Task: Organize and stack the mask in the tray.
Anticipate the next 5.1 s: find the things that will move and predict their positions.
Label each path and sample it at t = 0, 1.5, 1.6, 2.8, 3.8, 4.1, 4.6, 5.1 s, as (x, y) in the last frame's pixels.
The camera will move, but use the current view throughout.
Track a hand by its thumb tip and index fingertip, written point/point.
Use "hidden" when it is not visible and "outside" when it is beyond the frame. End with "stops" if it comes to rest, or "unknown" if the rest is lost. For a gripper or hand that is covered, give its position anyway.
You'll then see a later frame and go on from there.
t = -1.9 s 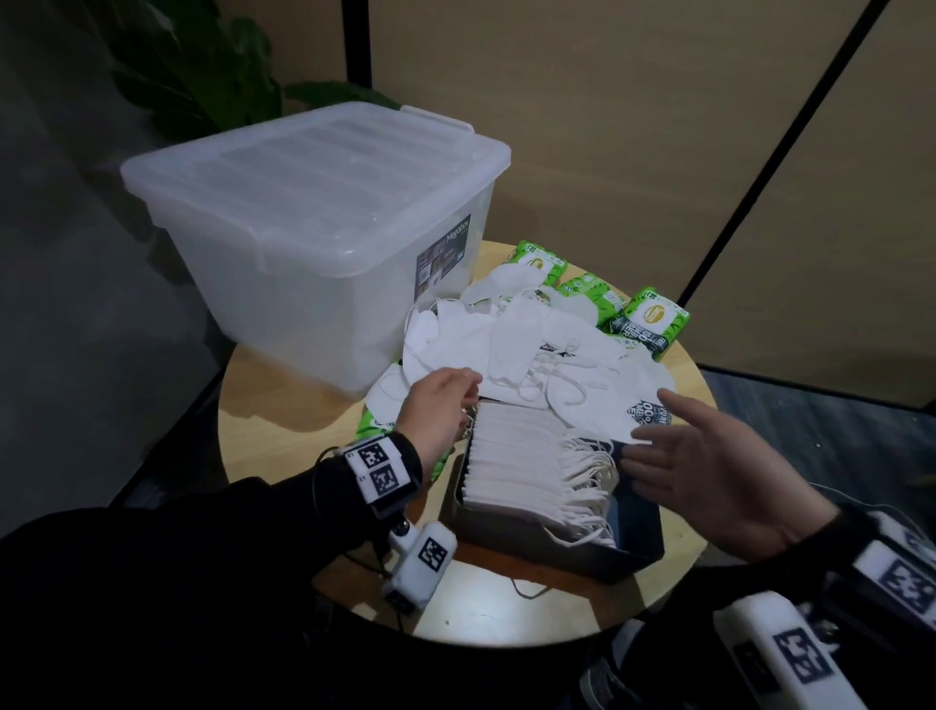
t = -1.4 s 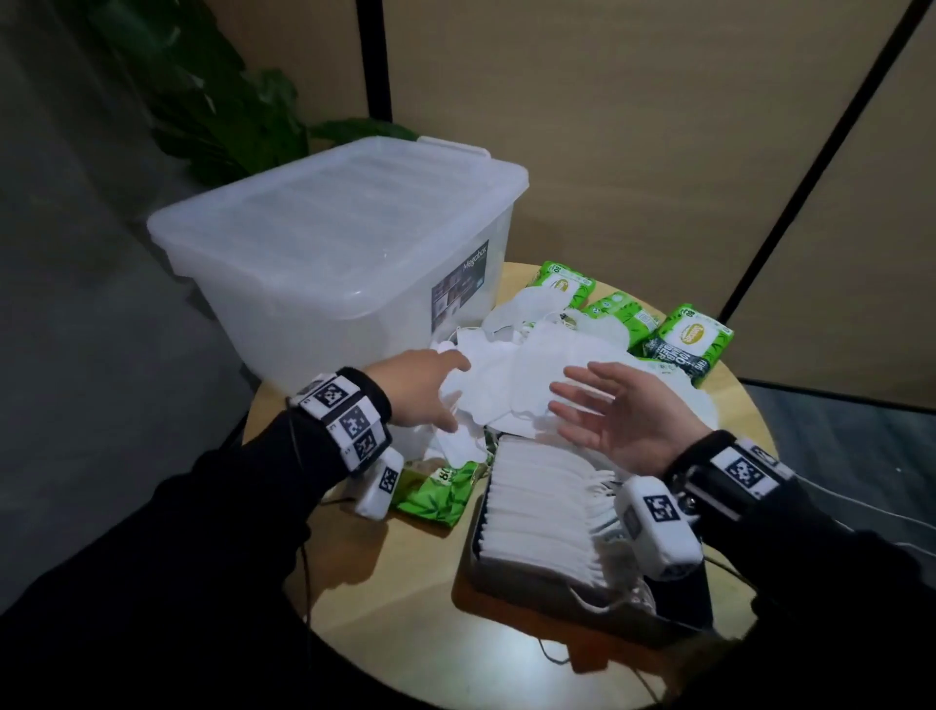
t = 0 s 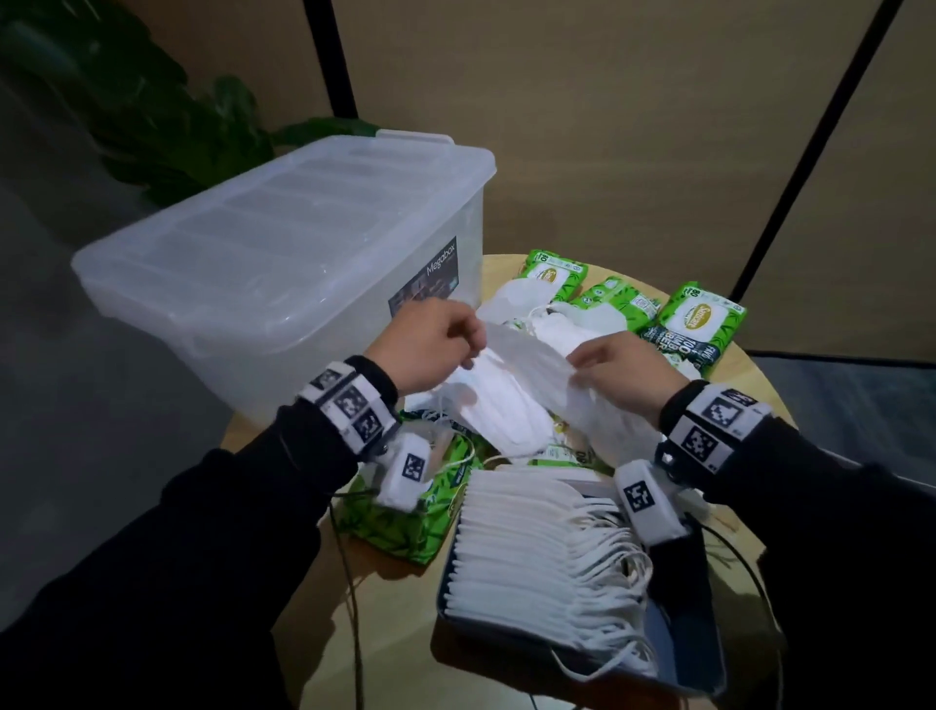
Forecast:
white folded mask: (494, 398) (490, 320) (494, 363) (485, 348) (504, 323) (574, 353) (514, 327) (504, 314)
white folded mask: (534, 366) (564, 358) (562, 367) (592, 376) (631, 331) (570, 271) (537, 305) (525, 288)
left hand: (460, 344)/(483, 344) (464, 298)/(469, 284) (514, 365)/(527, 316) (464, 334)/(487, 338) (477, 338)/(482, 317) (553, 368)/(527, 367) (495, 330)/(475, 325) (488, 323)/(459, 318)
right hand: (571, 382)/(564, 375) (583, 296)/(573, 332) (613, 276)/(578, 326) (609, 385)/(646, 393) (675, 302)/(674, 313) (615, 293)/(611, 297) (537, 356)/(559, 380) (562, 320)/(582, 323)

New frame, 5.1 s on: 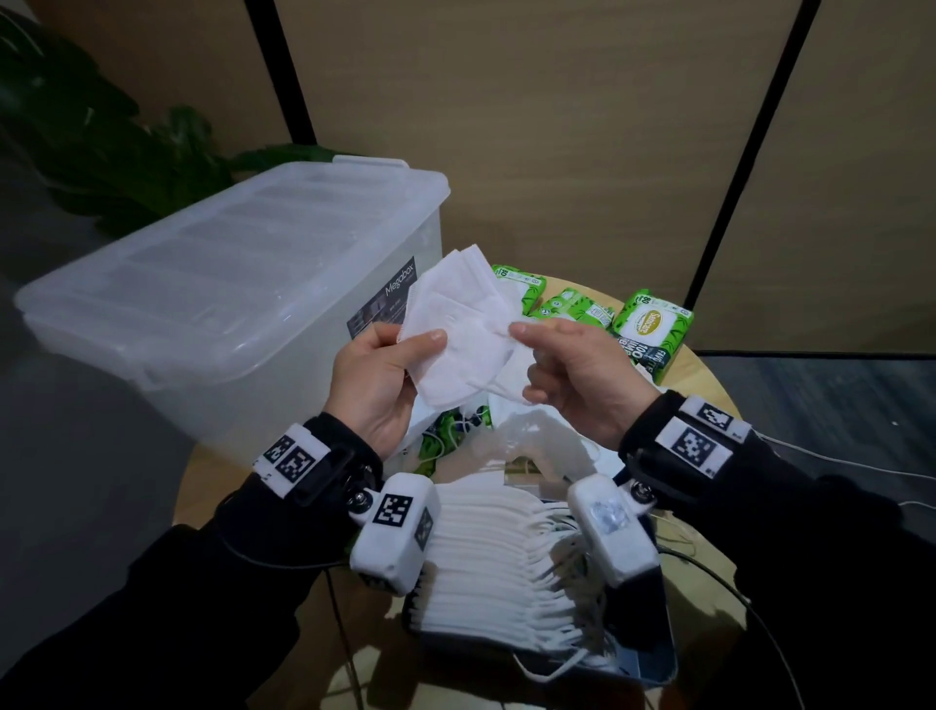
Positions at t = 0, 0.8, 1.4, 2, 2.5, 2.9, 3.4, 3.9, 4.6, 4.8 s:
white folded mask: (456, 331) (467, 371) (471, 374) (470, 426) (408, 395) (473, 438) (487, 483) (490, 494) (499, 486) (499, 492)
white folded mask: (477, 305) (473, 362) (477, 366) (473, 419) (411, 390) (476, 433) (490, 478) (493, 490) (502, 481) (502, 487)
left hand: (442, 340)/(413, 337) (435, 355)/(425, 342) (429, 343)/(457, 295) (419, 379)/(427, 375) (354, 386)/(358, 385) (411, 449)/(408, 433) (441, 472)/(445, 463) (455, 495)/(458, 486) (451, 480)/(442, 477) (445, 489)/(444, 484)
right hand: (511, 334)/(529, 336) (506, 363)/(512, 376) (506, 365)/(516, 375) (535, 381)/(546, 382) (467, 468)/(486, 435) (492, 670)/(515, 555) (517, 677)/(476, 532) (518, 497)/(534, 463) (571, 451)/(582, 470) (576, 511)/(580, 502)

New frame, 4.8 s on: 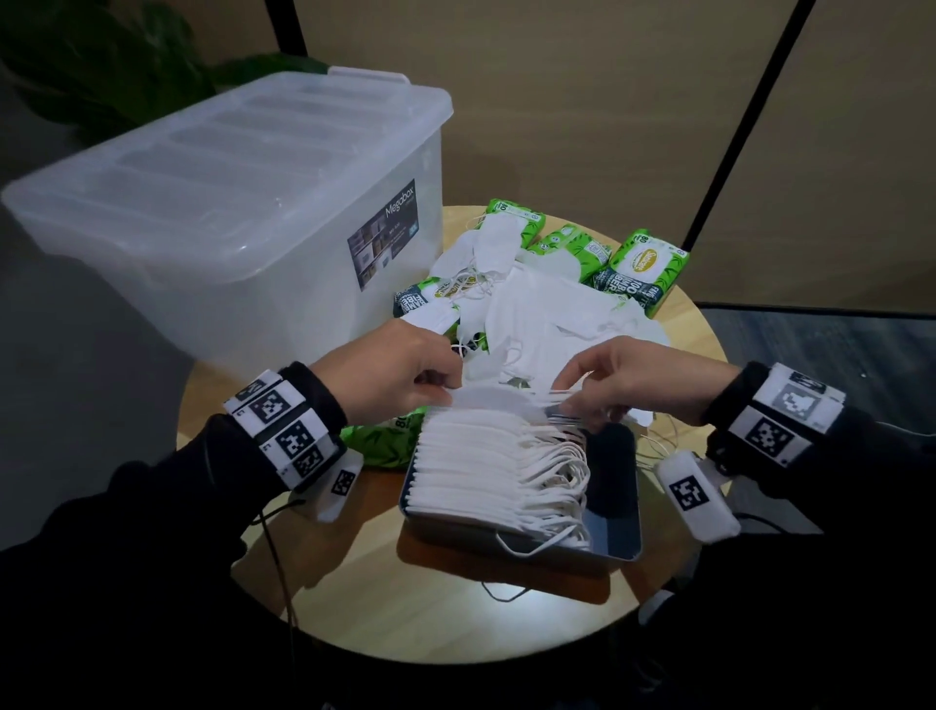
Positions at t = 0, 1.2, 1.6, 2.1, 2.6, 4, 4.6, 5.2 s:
white folded mask: (494, 401) (494, 412) (491, 413) (487, 414) (497, 408) (491, 415) (466, 419) (466, 419)
long white fish-shaped mask: (427, 319) (427, 319) (427, 319) (427, 319) (427, 319) (427, 319) (413, 327) (445, 282)
left hand: (444, 398)/(443, 393) (457, 404)/(468, 402) (474, 407)/(484, 406) (490, 458)/(508, 386) (459, 491)/(504, 388) (461, 511)/(467, 423) (411, 408)/(410, 332) (425, 332)/(428, 301)
right hand: (566, 417)/(569, 412) (546, 432)/(543, 430) (517, 402)/(515, 396) (514, 425)/(525, 419) (543, 415)/(526, 409) (533, 417)/(524, 415) (594, 306)/(600, 289) (607, 336)/(629, 300)

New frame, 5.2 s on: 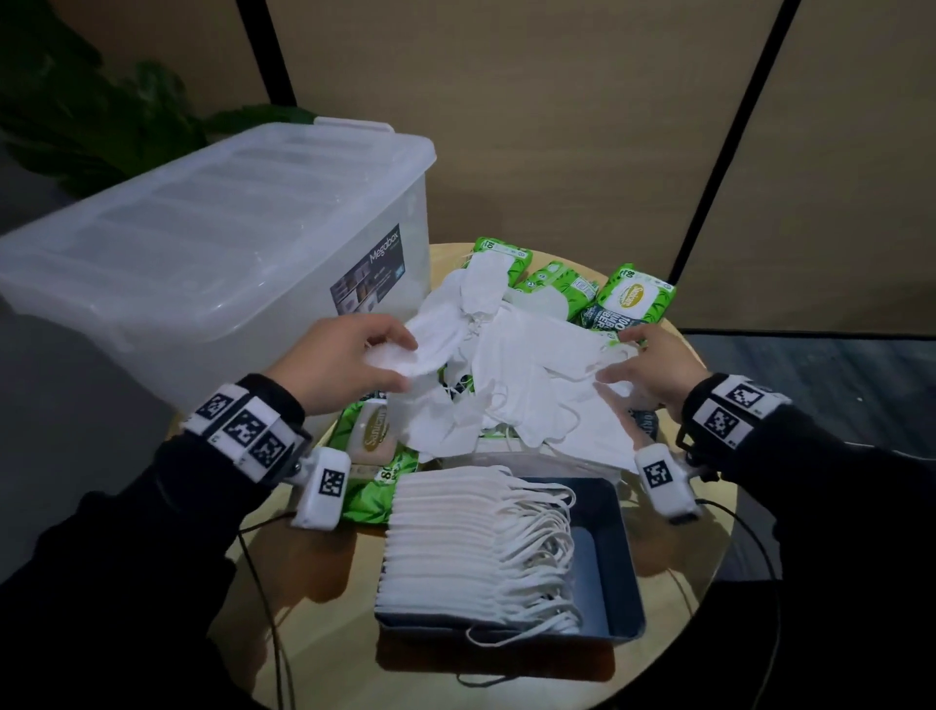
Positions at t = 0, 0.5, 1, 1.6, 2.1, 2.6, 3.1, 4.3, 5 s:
white folded mask: (443, 422) (460, 431) (405, 423) (429, 436) (433, 432) (415, 366) (413, 388) (453, 335) (516, 362)
white folded mask: (553, 398) (570, 413) (591, 401) (599, 401) (593, 372) (575, 363) (546, 332) (527, 327) (540, 311)
left hand: (409, 382)/(412, 349) (477, 464)/(508, 421) (431, 384)/(432, 372) (436, 429)/(423, 433) (509, 387)/(511, 363) (434, 319)/(420, 313) (440, 322)/(427, 333) (416, 337)/(423, 331) (486, 367)/(471, 360)
right hand: (597, 377)/(617, 339) (559, 423)/(586, 373) (589, 374)/(604, 374) (601, 368)/(624, 384) (580, 349)/(571, 364) (588, 342)/(614, 348) (577, 346)/(613, 294) (541, 311)/(536, 306) (516, 343)/(501, 325)

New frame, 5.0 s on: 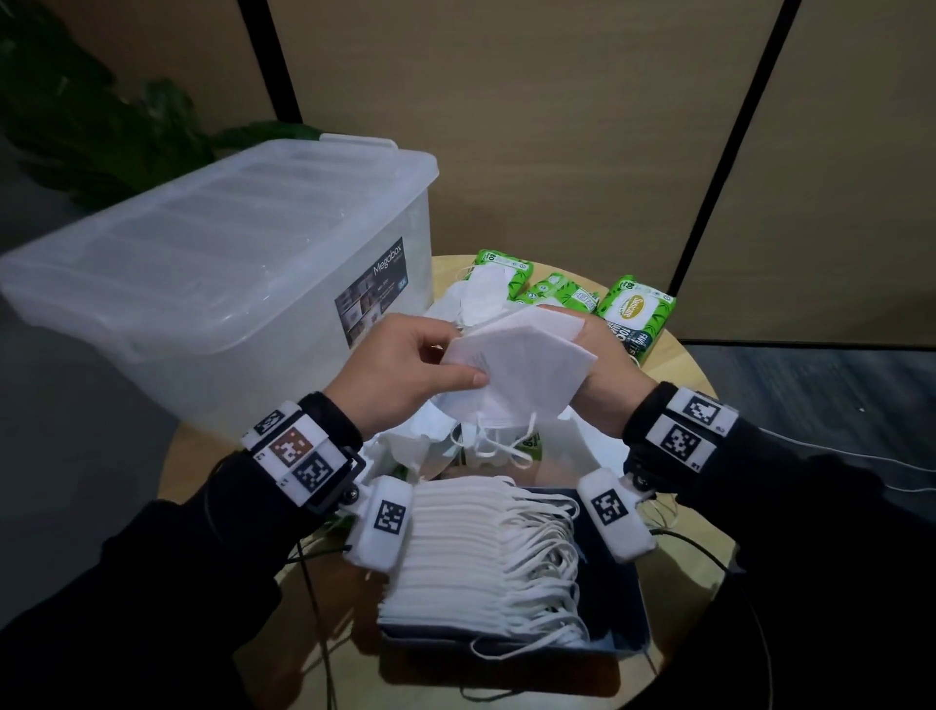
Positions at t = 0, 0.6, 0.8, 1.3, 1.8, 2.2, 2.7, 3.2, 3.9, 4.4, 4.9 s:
white folded mask: (519, 373) (447, 290) (444, 287) (446, 302) (444, 284) (458, 297) (474, 288) (487, 292) (475, 311) (474, 379) (483, 412)
white folded mask: (544, 325) (461, 282) (471, 273) (468, 285) (459, 275) (475, 284) (479, 285) (493, 288) (482, 305) (480, 371) (489, 406)
left hand: (489, 378)/(475, 371) (430, 319)/(427, 303) (429, 314)/(429, 303) (433, 318)/(429, 309) (425, 311)/(424, 299) (433, 305)/(435, 303) (455, 314)/(460, 304) (459, 319)/(463, 308) (450, 328)/(418, 258) (464, 338)/(473, 290) (478, 392)/(479, 344)
right hand: (518, 354)/(504, 336) (551, 326)/(554, 324) (513, 307)/(526, 342) (504, 350)/(507, 369) (515, 318)/(534, 332) (512, 322)/(520, 350) (513, 323)/(518, 329) (502, 331)/(505, 333) (510, 337)/(525, 353) (498, 360)/(498, 374) (492, 368)/(504, 381)

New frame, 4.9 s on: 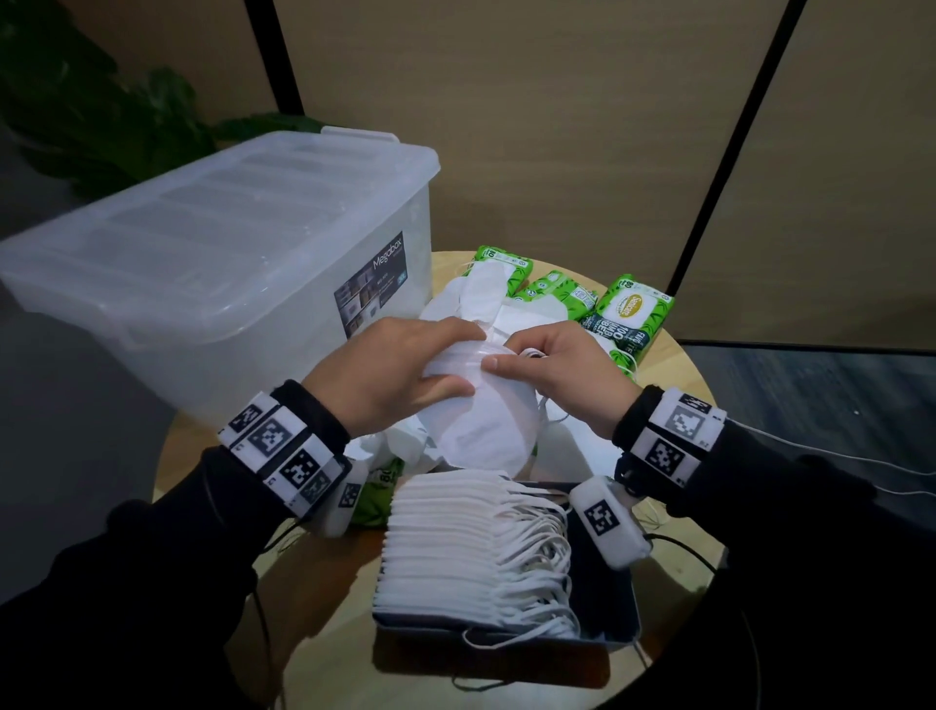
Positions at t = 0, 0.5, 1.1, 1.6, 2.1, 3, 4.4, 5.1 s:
white folded mask: (480, 405) (474, 405) (470, 409) (408, 413) (403, 403) (457, 463) (463, 477) (445, 486)
white folded mask: (486, 400) (479, 399) (474, 403) (413, 406) (408, 398) (460, 458) (465, 472) (449, 480)
left hand: (475, 385)/(477, 338) (456, 371)/(430, 369) (444, 385)/(436, 370) (377, 386)/(358, 384) (355, 397)/(361, 412) (419, 450)/(431, 450) (418, 482)/(419, 484) (432, 645)/(455, 463)
right hand: (489, 362)/(501, 376) (477, 387)/(501, 387) (494, 391)/(527, 405) (538, 375)/(552, 385) (447, 522)/(466, 442) (474, 615)/(453, 507) (541, 448)/(550, 457) (543, 472)/(515, 504)

